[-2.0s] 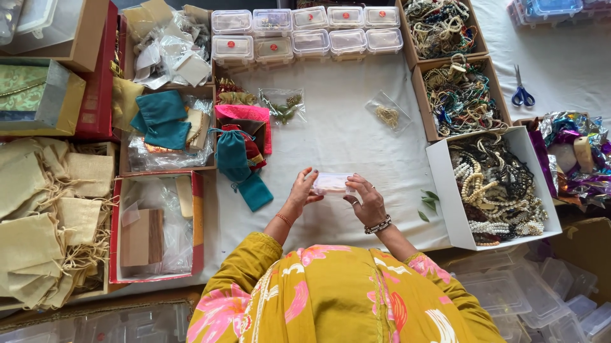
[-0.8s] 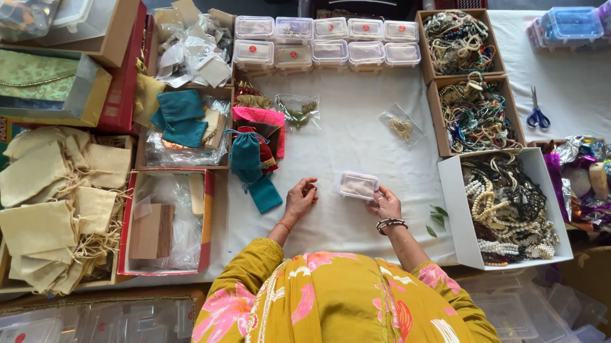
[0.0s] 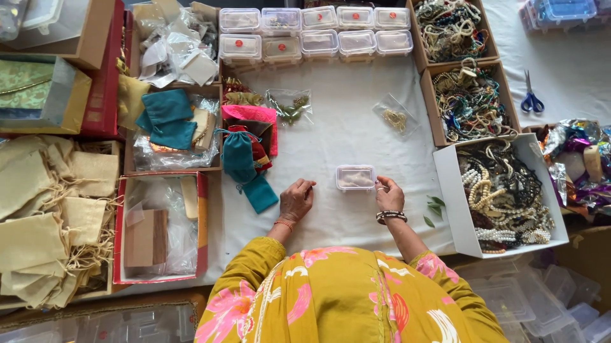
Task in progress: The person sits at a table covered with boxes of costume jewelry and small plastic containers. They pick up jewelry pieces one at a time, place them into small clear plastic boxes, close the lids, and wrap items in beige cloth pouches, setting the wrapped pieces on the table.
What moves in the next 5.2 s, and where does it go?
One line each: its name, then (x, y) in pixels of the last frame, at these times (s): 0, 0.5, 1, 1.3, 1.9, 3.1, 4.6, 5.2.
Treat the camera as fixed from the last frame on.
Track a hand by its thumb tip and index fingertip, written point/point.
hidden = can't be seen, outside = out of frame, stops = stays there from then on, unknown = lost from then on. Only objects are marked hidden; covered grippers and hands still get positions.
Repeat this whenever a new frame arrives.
small clear lidded plastic box with pale contents: (355, 177) (354, 177) (344, 174) (349, 166) (344, 178) (294, 61) (280, 62) (280, 62)
left hand: (310, 188)/(314, 185) (310, 188)/(313, 185) (311, 188)/(313, 185) (312, 189)/(313, 186) (326, 184)/(324, 179) (285, 69)/(277, 66) (319, 214)/(319, 198) (283, 243)/(283, 230)
right hand: (378, 182)/(378, 178) (372, 184)/(375, 183) (368, 179)/(369, 180) (374, 178)/(368, 176) (366, 184)/(366, 182) (365, 187)/(362, 192) (359, 192)/(357, 196) (358, 195)/(355, 196)

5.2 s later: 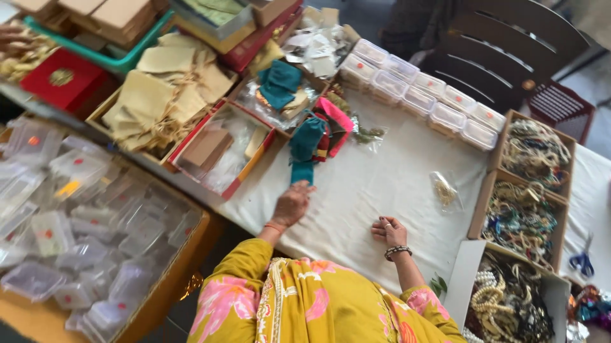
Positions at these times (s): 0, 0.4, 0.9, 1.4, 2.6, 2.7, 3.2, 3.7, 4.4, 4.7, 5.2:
empty clear plastic box with red sticker: hidden hidden hidden hidden (206, 178) (233, 174) hidden hidden (281, 178) stops
left hand: (306, 200)/(314, 190) (154, 217)/(117, 212) (141, 257)/(106, 275) (157, 242)/(132, 237) (183, 168)/(185, 162) (218, 164)/(220, 159) (283, 192)/(288, 186) (317, 192)/(321, 179) (341, 215)/(350, 199) (341, 213)/(348, 201) (309, 140)/(313, 135)
right hand: (383, 217)/(380, 217) (383, 217)/(380, 216) (383, 218)/(380, 218) (382, 220)/(379, 220) (381, 218)/(378, 218) (381, 217)/(378, 218) (386, 220)/(383, 219) (387, 222)/(383, 222) (391, 228)/(387, 227) stops

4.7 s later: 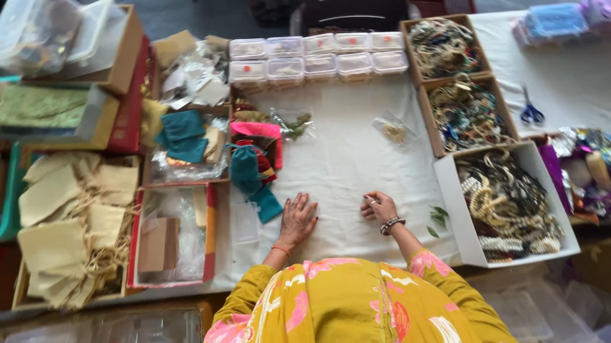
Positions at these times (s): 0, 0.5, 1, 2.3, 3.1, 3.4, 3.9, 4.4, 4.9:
sheer yellow drawstring pouch: (152, 120) (152, 120) (152, 120) (152, 120) (152, 114) (154, 142) (144, 149) (191, 134) (331, 180)
left hand: (315, 217)/(313, 202) (240, 180)/(240, 174) (161, 157)/(158, 151) (140, 141)/(131, 142) (182, 118)/(169, 110) (185, 151)/(173, 145) (147, 159)/(122, 155) (192, 145)/(187, 146) (319, 189)/(326, 187)

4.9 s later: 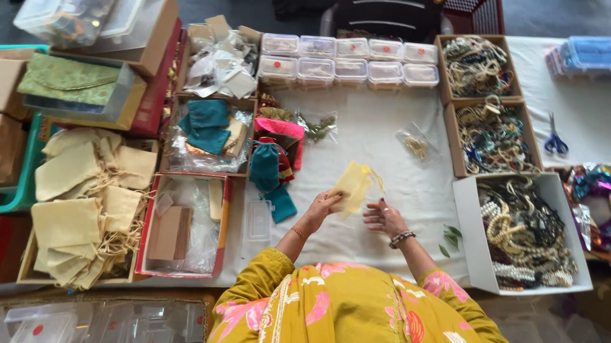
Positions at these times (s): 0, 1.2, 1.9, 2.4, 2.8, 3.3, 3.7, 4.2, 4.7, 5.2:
sheer yellow drawstring pouch: (352, 187) (355, 201) (362, 199) (364, 204) (363, 206) (355, 199) (359, 193) (358, 203) (357, 204) (362, 198)
left hand: (341, 195)/(347, 194) (324, 188)/(331, 188) (345, 187)/(346, 185) (358, 202)/(359, 192) (356, 200)/(359, 194) (347, 189)/(353, 185) (348, 186)/(346, 188) (351, 186)/(343, 187) (351, 194)/(346, 192) (350, 192)/(354, 185)
right hand: (380, 198)/(370, 206) (383, 204)/(382, 202) (386, 199)/(400, 190) (371, 201)/(370, 199) (370, 201)/(370, 195) (368, 202)/(375, 189) (376, 198)/(377, 192) (371, 199)/(371, 196) (377, 199)/(378, 196) (375, 198)/(377, 193)

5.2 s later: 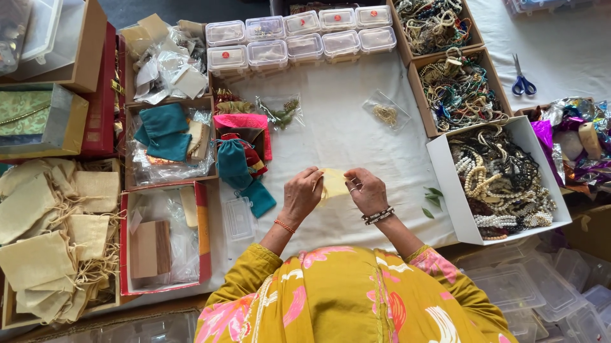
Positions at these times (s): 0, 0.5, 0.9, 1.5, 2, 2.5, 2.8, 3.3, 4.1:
sheer yellow drawstring pouch: (333, 184) (332, 147) (328, 171) (330, 163) (330, 162) (330, 163) (327, 164) (327, 172) (326, 176)
small clear bag of gold jewelry: (385, 112) (385, 112) (385, 112) (385, 112) (379, 108) (376, 132) (360, 171) (355, 196) (341, 186)
left hand: (320, 180)/(323, 172) (322, 170)/(327, 149) (318, 196)/(326, 181) (320, 189)/(323, 178) (320, 187)/(325, 174) (320, 189)/(325, 175) (326, 184)/(329, 173) (328, 197)/(340, 172) (337, 215)/(353, 188)
right hand: (347, 181)/(347, 175) (353, 162)/(355, 159) (344, 191)/(348, 187) (387, 122)/(393, 110) (384, 113)/(399, 99) (378, 138)/(382, 137) (371, 174)/(368, 166) (359, 197)/(357, 190) (351, 202)/(350, 185)

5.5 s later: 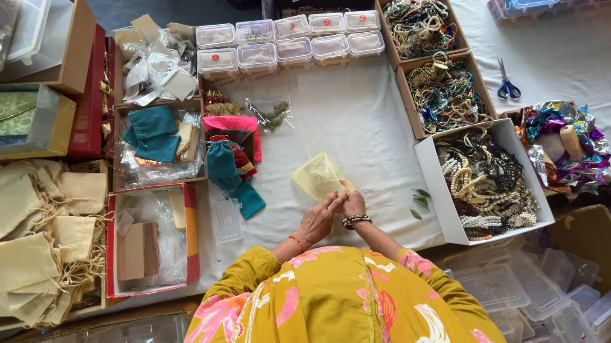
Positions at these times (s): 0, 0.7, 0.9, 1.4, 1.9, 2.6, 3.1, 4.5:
sheer yellow drawstring pouch: (320, 177) (325, 182) (325, 182) (332, 178) (338, 185) (349, 193) (348, 191) (344, 198)
small clear bag of gold jewelry: (324, 177) (324, 180) (323, 179) (329, 177) hidden hidden hidden (345, 198)
left hand: (329, 214)/(343, 194) (328, 224)/(333, 192) (332, 224)/(335, 191) (330, 207)/(335, 189) (343, 201)/(346, 185) (345, 194)/(346, 188) (345, 190)/(347, 181) (321, 194)/(316, 161)
right hand: (340, 195)/(342, 183) (334, 216)/(332, 220) (331, 220)/(330, 221) (352, 204)/(349, 203) (348, 195)/(347, 199) (352, 186)/(353, 194) (353, 181)/(352, 190) (355, 182)/(345, 180)

